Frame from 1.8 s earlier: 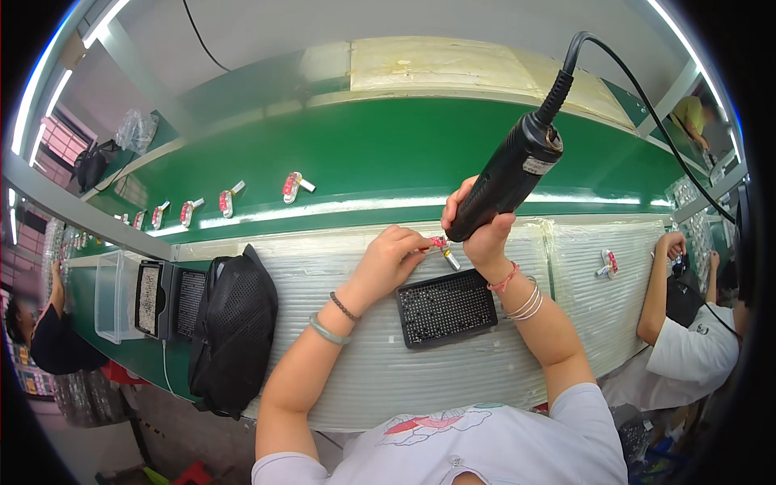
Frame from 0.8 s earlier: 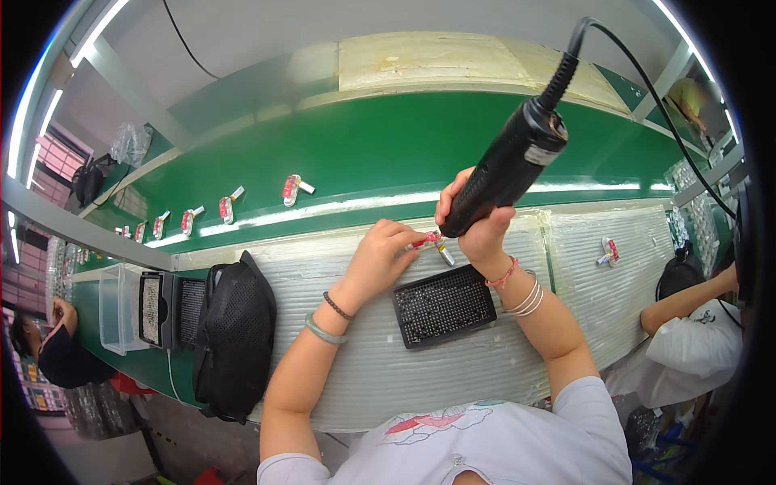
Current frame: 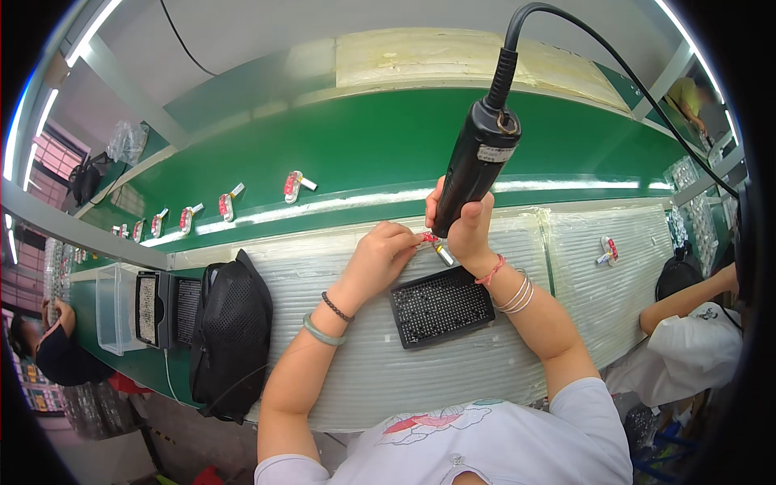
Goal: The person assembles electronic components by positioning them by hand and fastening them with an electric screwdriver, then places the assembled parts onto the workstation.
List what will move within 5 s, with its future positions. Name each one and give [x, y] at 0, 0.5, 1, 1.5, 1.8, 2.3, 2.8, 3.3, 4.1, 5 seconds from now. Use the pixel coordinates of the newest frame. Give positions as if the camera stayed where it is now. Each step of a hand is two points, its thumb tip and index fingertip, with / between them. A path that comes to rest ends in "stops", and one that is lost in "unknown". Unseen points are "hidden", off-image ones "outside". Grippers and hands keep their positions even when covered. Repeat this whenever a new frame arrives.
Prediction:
black electric screwdriver: [477, 167] [522, 215] [463, 227] [447, 234] [482, 214] [482, 185] [475, 185] [415, 177] [568, 253] [544, 246]
red and white electronic component: [428, 239] [411, 243] hidden hidden hidden [438, 247] [437, 248] [486, 246] [556, 243] [556, 243]
red and white electronic component: [292, 186] [292, 186] [292, 186] [292, 186] [292, 186] [292, 186] [292, 186] [292, 186] [292, 186] [460, 235]
left hand: [412, 251]/[423, 238] [411, 249]/[419, 239] [410, 249]/[416, 240] [411, 252]/[414, 243] [410, 253]/[415, 242] [415, 259]/[414, 235] [416, 259]/[413, 237] [413, 256]/[406, 245] [452, 223]/[454, 206] [429, 247]/[436, 233]
right hand: [476, 211]/[436, 198] [524, 291]/[440, 221] [476, 288]/[413, 254] [451, 286]/[408, 278] [486, 282]/[420, 240] [482, 241]/[426, 220] [476, 237]/[424, 205] [424, 229]/[404, 217] [569, 293]/[532, 256] [542, 301]/[483, 250]

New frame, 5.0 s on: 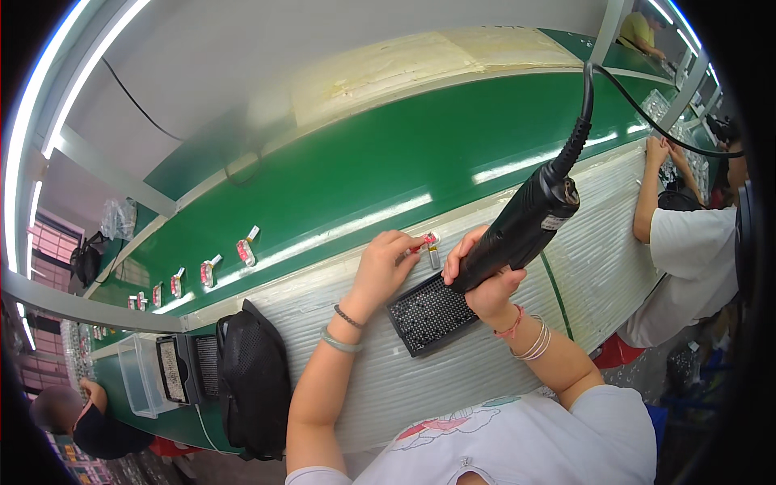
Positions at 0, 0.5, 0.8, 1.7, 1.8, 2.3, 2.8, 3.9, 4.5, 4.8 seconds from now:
black electric screwdriver: [519, 228] [506, 228] [490, 230] [482, 172] [476, 173] [451, 170] [516, 175] [527, 228] [520, 175] [438, 169]
right hand: [527, 283]/[463, 248] [510, 279]/[457, 247] [485, 282]/[448, 250] [486, 219]/[442, 202] [482, 219]/[439, 202] [457, 212]/[431, 209] [524, 238]/[455, 203] [526, 276]/[479, 242] [527, 235]/[456, 205] [445, 213]/[410, 207]

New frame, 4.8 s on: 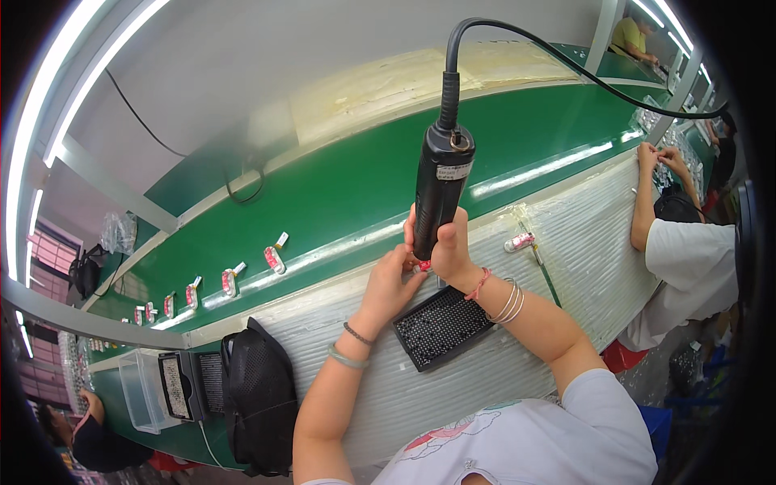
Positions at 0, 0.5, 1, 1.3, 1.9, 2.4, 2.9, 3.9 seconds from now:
black electric screwdriver: [441, 188] [428, 191] [388, 191] [378, 196] [529, 244] [553, 255] [558, 235] [542, 237]
red and white electronic component: [423, 264] hidden hidden hidden [500, 250] [520, 229] hidden hidden
red and white electronic component: [274, 259] [274, 259] [274, 259] [274, 259] [274, 259] [287, 250] [435, 262] [440, 259]
right hand: [450, 233]/[413, 226] [437, 230]/[409, 229] [399, 226]/[399, 232] [393, 231]/[395, 231] [529, 288]/[507, 257] [560, 298]/[514, 264] [576, 289]/[500, 254] [549, 285]/[482, 249]

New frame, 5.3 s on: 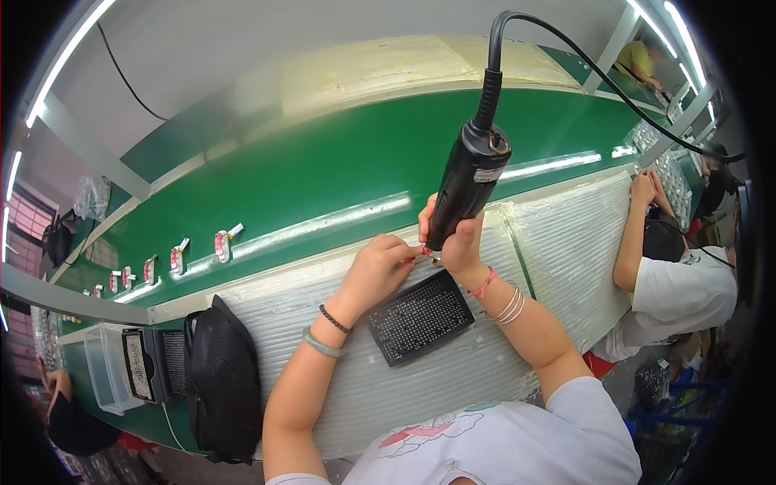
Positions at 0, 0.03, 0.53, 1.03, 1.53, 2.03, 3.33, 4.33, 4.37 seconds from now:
black electric screwdriver: [469, 182] [472, 182] [538, 246] [520, 243] [517, 245] [515, 239] [454, 178] [515, 204] [529, 212]
left hand: [408, 264]/[419, 251] [409, 265]/[419, 251] [409, 262]/[421, 252] [410, 262]/[422, 252] [418, 274]/[416, 260] [435, 296]/[437, 288] [406, 267]/[399, 255] [402, 265]/[392, 259] [411, 261]/[400, 255]
right hand: [474, 229]/[429, 213] [473, 229]/[429, 214] [554, 305]/[471, 257] [536, 295]/[462, 259] [530, 295]/[459, 258] [521, 289]/[458, 256] [467, 230]/[403, 212] [531, 254]/[459, 222] [537, 263]/[471, 229]

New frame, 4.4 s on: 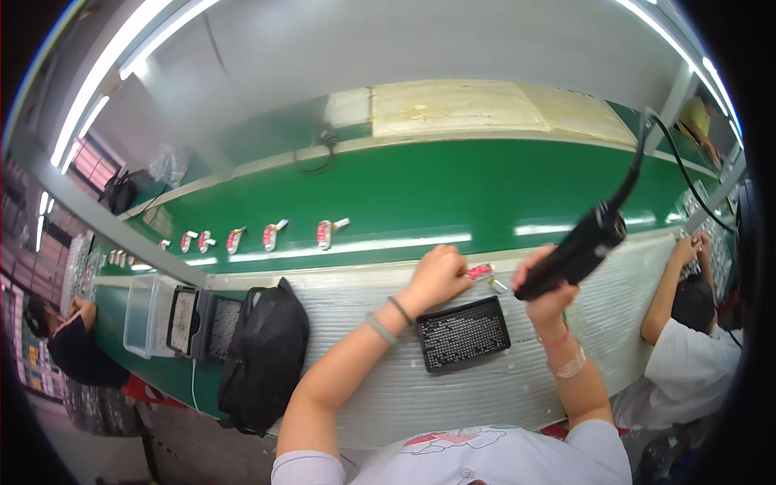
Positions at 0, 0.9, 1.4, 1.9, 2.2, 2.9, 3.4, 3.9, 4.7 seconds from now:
black electric screwdriver: [574, 252] [598, 283] [564, 277] [550, 281] [563, 267] [535, 221] [520, 217] [564, 265] [544, 278]
red and white electronic component: [479, 272] [549, 252] stops
red and white electronic component: [325, 234] [446, 246] [474, 270] stops
left hand: [466, 285]/[458, 278] [435, 254]/[435, 241] [457, 285]/[471, 273] stops
right hand: [573, 294]/[524, 262] [596, 328]/[545, 280] [569, 322]/[510, 285] [550, 320]/[502, 286] [568, 312]/[511, 275] [537, 258]/[492, 237] [522, 252]/[484, 243] [570, 312]/[507, 276] [546, 318]/[497, 286]

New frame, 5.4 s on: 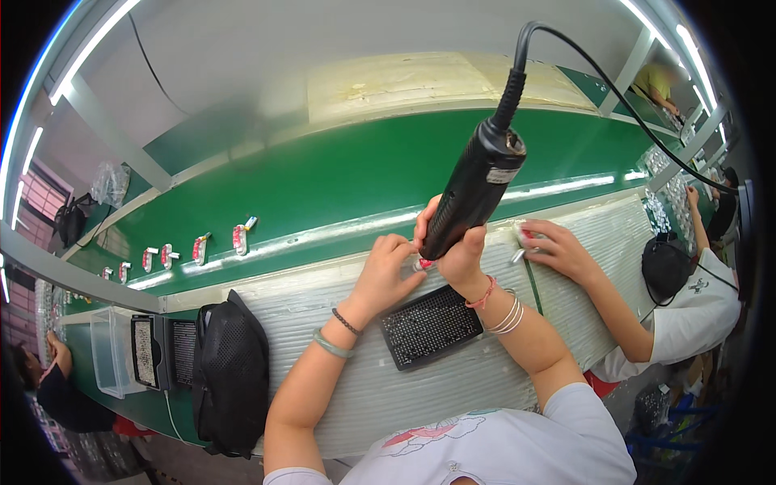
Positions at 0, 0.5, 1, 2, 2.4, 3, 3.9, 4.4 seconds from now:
black electric screwdriver: [475, 188] [468, 187] [461, 187] [516, 203] [553, 261] [555, 260] [560, 256] [523, 253]
red and white electronic component: [423, 263] [422, 261] [424, 260] [427, 258] [486, 247] hidden hidden hidden
red and white electronic component: [240, 239] [240, 239] [240, 239] [240, 239] [240, 239] [258, 224] [426, 265] [425, 263]

